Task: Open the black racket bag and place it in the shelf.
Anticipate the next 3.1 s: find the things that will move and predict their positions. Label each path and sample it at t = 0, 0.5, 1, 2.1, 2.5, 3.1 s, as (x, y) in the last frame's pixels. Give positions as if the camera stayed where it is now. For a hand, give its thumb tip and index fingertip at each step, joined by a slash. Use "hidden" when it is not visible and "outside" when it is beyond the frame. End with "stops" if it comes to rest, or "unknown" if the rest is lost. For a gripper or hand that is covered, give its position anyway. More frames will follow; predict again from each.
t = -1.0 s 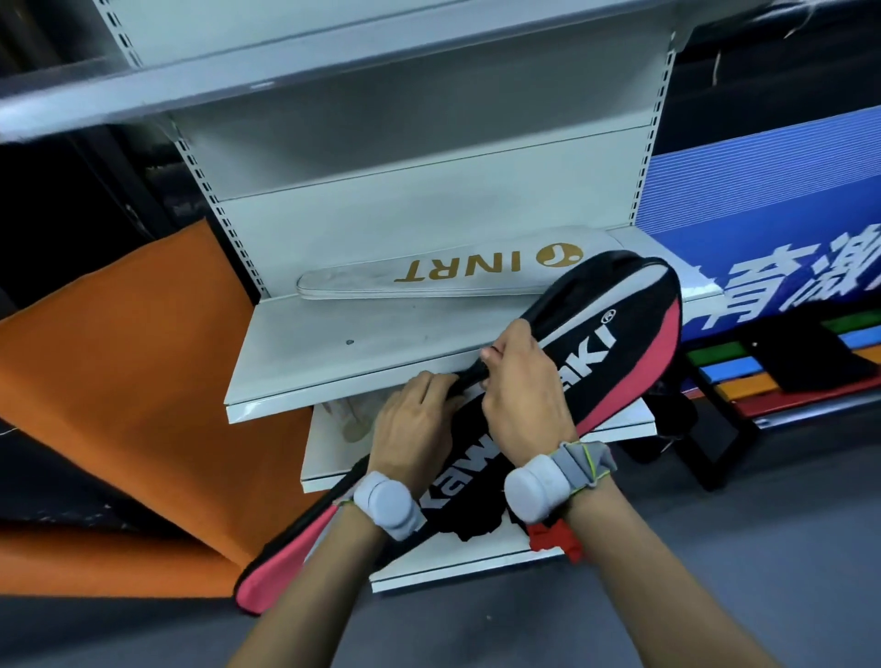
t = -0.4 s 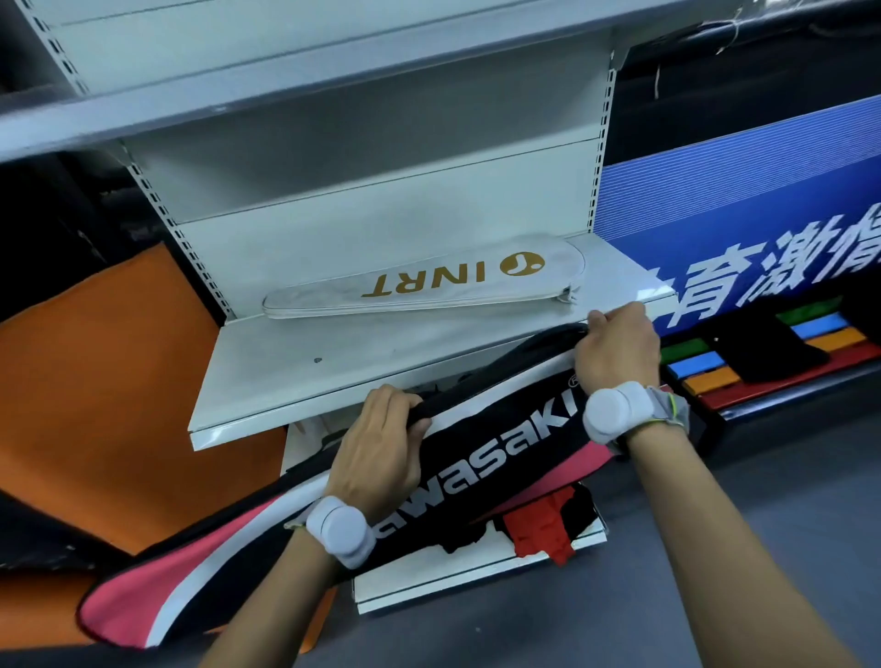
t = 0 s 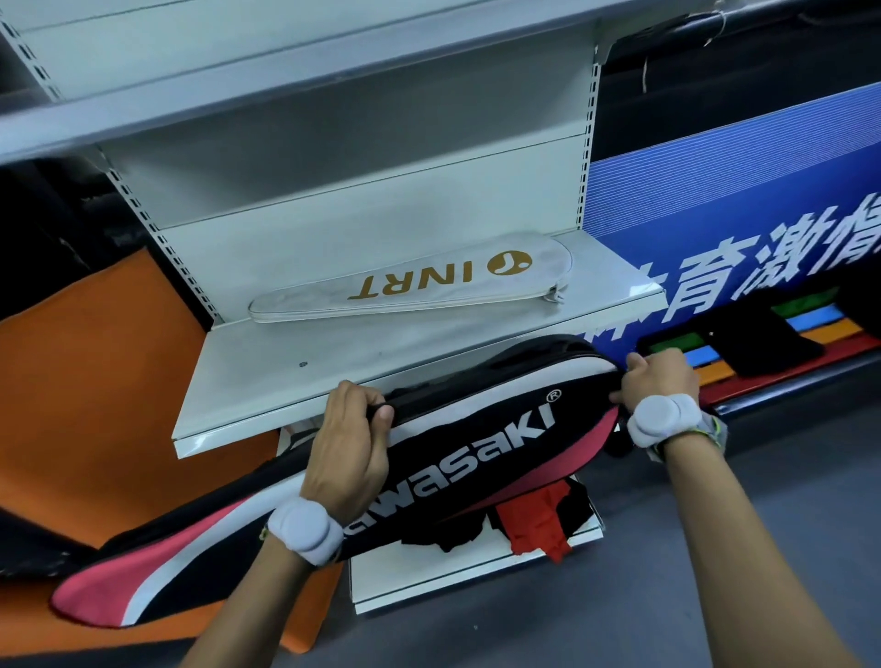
black and pink Kawasaki racket bag: (392, 468) (408, 446) (410, 379) (409, 270) stops
left hand: (384, 405)/(381, 410) (412, 376)/(406, 375) (444, 288)/(435, 282) (377, 332)/(351, 283) (380, 308)/(359, 280) (394, 291)/(376, 272)
right hand: (631, 359)/(641, 378) (636, 372)/(646, 338) (499, 319)/(508, 286) (437, 198)/(447, 185) (416, 270)/(446, 250) (447, 243)/(461, 249)

